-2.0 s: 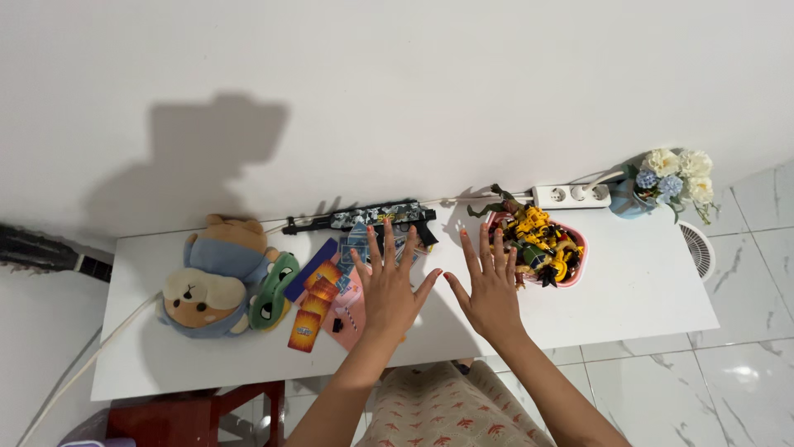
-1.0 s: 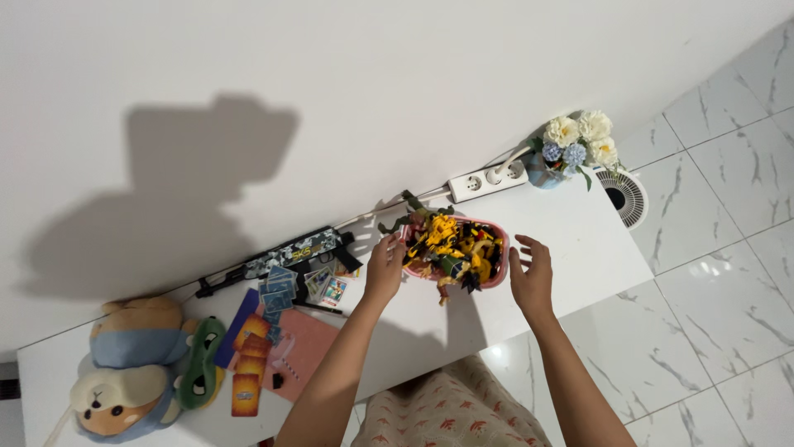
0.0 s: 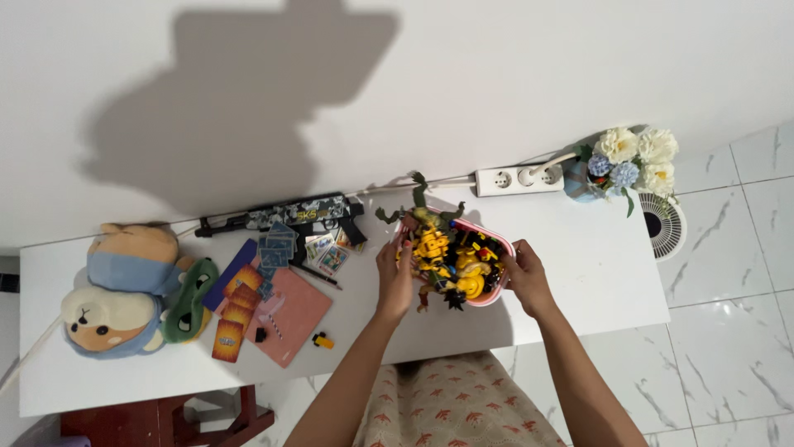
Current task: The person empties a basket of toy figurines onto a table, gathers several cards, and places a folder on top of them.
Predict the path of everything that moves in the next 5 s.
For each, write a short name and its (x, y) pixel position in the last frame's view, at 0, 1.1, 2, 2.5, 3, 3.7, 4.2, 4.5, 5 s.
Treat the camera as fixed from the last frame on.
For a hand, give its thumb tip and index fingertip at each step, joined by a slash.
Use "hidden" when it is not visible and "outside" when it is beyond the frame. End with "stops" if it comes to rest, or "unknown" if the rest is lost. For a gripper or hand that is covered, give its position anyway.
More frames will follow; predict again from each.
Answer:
pink plastic basket: (457, 263) (388, 259) (391, 253) (399, 250) (400, 250) (458, 243) (477, 241) (498, 238) (527, 226)
pile of toy figurines: (449, 260) (342, 276) (309, 286) (313, 280) (326, 280) (379, 286) (389, 291) (401, 279) (422, 275)
yellow robot figurine: (431, 246) (330, 260) (296, 281) (296, 277) (303, 287) stops
left hand: (407, 247)/(397, 239) (332, 264)/(332, 250) (295, 281)/(298, 276) (306, 286)/(283, 267) (387, 295)/(377, 267) (405, 284)/(392, 261) (447, 276)/(442, 246) (446, 286)/(442, 265) (475, 283)/(478, 261)
right hand: (504, 254)/(505, 255) (412, 294)/(416, 290) (397, 296)/(409, 300) (403, 288)/(446, 259) (403, 291)/(434, 238) (454, 290)/(488, 238) (472, 290)/(508, 236) (491, 290)/(526, 236) (508, 275)/(555, 228)

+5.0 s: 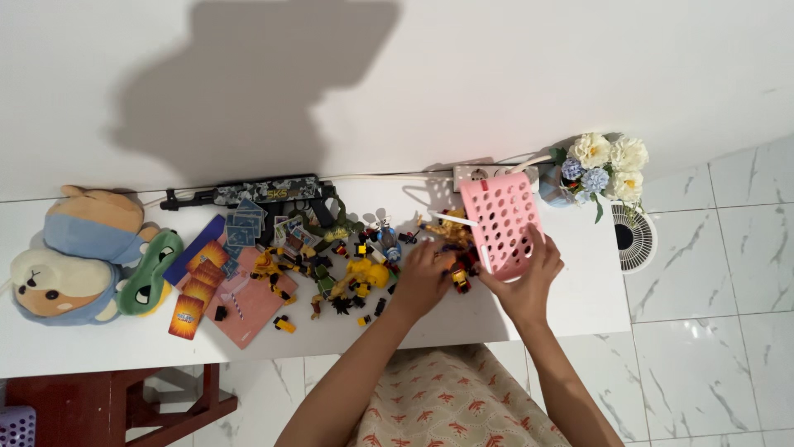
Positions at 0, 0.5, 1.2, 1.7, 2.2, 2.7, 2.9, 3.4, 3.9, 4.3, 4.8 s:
pink plastic basket: (501, 225) (544, 224) (520, 207) (435, 224) (455, 198) (456, 216) (451, 220) (443, 230) (483, 232) (470, 239) (462, 252)
pile of toy figurines: (378, 258) (390, 257) (349, 269) stops
left hand: (447, 278)/(452, 257) (433, 284)/(438, 271) (437, 245)/(440, 230) (397, 231)/(417, 225) (375, 236)/(394, 231) (403, 230)/(411, 217) (420, 231)/(390, 205) (412, 234)/(410, 221) (390, 247)/(385, 235) (462, 296)/(436, 230) (421, 232)/(395, 198)
right hand: (479, 273)/(529, 229) (510, 269)/(573, 231) (510, 257)/(566, 219) (436, 285)/(458, 240) (447, 265)/(494, 214) (486, 260)/(507, 212) (463, 276)/(501, 219) (457, 280)/(492, 223) (538, 263)/(526, 236) (518, 265)/(502, 244) (518, 259)/(496, 256)

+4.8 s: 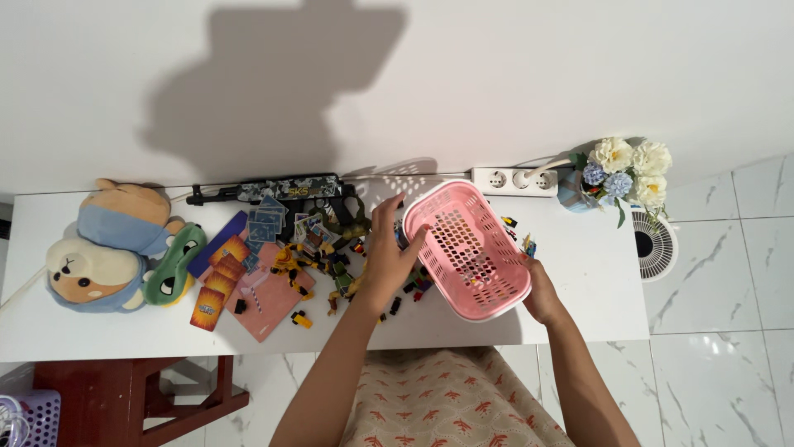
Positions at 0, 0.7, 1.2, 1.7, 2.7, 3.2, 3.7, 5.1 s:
pink plastic basket: (468, 250) (470, 241) (555, 268) (562, 308) (532, 246) (532, 221) (539, 207) (539, 207)
pile of toy figurines: (351, 263) (351, 263) (393, 252) (381, 257) (374, 261) (370, 266) (364, 262) (401, 253)
left hand: (427, 229)/(402, 196) (410, 240)/(417, 235) (473, 269)/(473, 246) (491, 295)/(505, 260) (468, 262)/(467, 231) (471, 261)/(457, 237) (460, 238)/(461, 211) (329, 301)/(324, 288)
right hand: (525, 257)/(502, 254) (530, 262)/(521, 243) (593, 314)/(575, 312) (593, 359)/(577, 360) (580, 262)/(569, 271) (585, 231)/(577, 231) (485, 306)/(505, 280) (425, 261)/(438, 237)

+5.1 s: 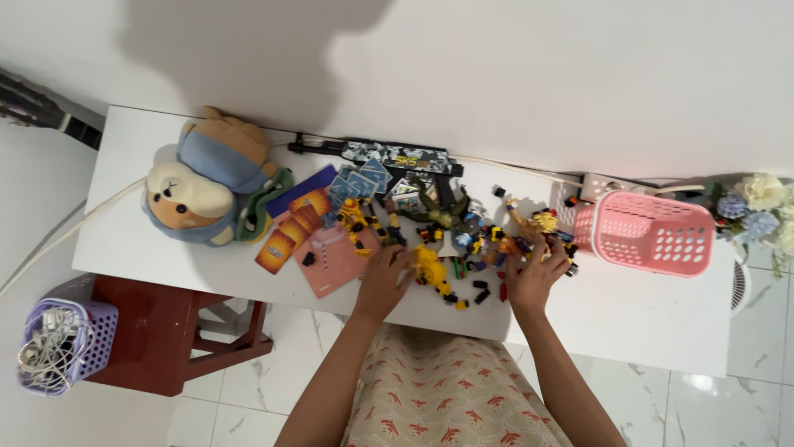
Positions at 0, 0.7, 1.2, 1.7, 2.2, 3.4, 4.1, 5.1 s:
pile of toy figurines: (478, 242) (500, 243) stops
yellow robot figurine: (356, 220) (348, 224) (338, 225) stops
bunch of orange-backed trading cards: (283, 242) (283, 242) (264, 246) (257, 251) (272, 244) (326, 237) (385, 216) (301, 224)
left hand: (412, 273)/(411, 258) (365, 214)/(354, 186) (319, 232)/(314, 206) (298, 247)/(286, 218) (281, 268)/(252, 249) (323, 242)/(316, 237) (360, 217)/(362, 203) (290, 225)/(303, 223)
right hand: (513, 256)/(536, 234) (391, 223)/(400, 206) (378, 239)/(392, 209) (382, 246)/(393, 213) (298, 273)/(285, 252) (368, 264)/(364, 251) (398, 224)/(395, 208) (315, 228)/(323, 225)

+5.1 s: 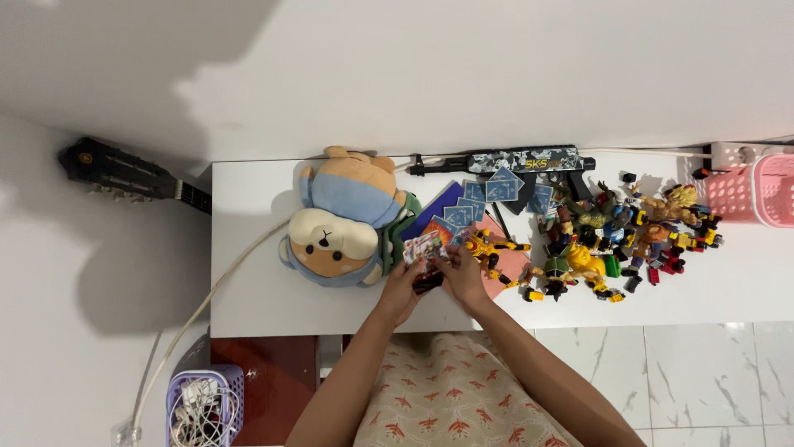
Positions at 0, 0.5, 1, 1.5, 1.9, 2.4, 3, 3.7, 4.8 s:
bunch of orange-backed trading cards: (423, 257) (406, 271) (408, 269) (413, 258) (413, 256) (418, 256) (418, 284) (431, 286) (404, 273)
single orange-backed trading card: (435, 232) (429, 241) (432, 239) (435, 261) (433, 251) (438, 253) hidden hidden hidden
left hand: (418, 261)/(425, 256) (403, 275)/(411, 270) (406, 272)/(410, 269) (417, 265)/(424, 264) (426, 262)/(427, 261) (420, 266)/(423, 258) (404, 285)/(393, 274) (405, 286)/(398, 282) (402, 278)/(392, 255)
right hand: (437, 259)/(441, 253) (430, 262)/(437, 232) (438, 246)/(443, 221) (438, 254)/(441, 240) (443, 251)/(446, 230) (419, 269)/(448, 237) (433, 280)/(446, 268) (458, 280)/(470, 262) (427, 295)/(445, 269)

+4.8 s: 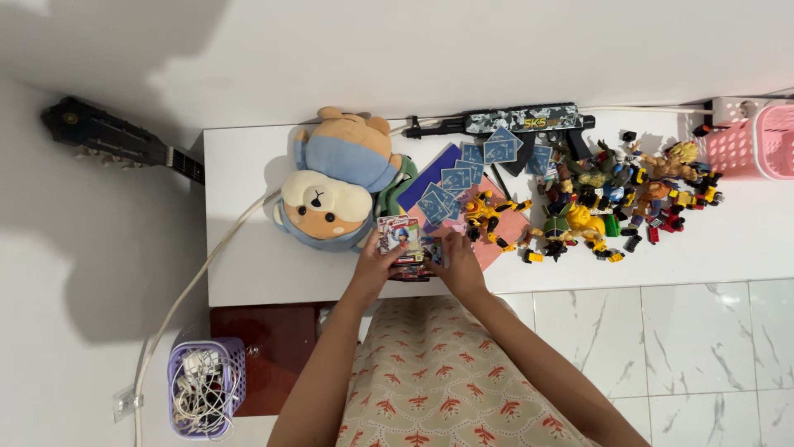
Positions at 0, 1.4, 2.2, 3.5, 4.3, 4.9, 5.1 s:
bunch of orange-backed trading cards: (404, 243) (426, 254) (411, 261) (410, 272) (406, 276) (371, 269) (374, 268)
left hand: (402, 247)/(392, 225) (407, 252)/(401, 237) (406, 267)/(398, 255) (395, 286)/(400, 283) (402, 287)/(402, 279) (367, 273)/(369, 264) (371, 273)/(372, 265)
right hand: (428, 266)/(446, 240) (450, 254)/(449, 251) (442, 263)/(451, 256) (439, 268)/(453, 260) (419, 291)/(427, 279) (395, 267)/(420, 245) (398, 264)/(420, 239)

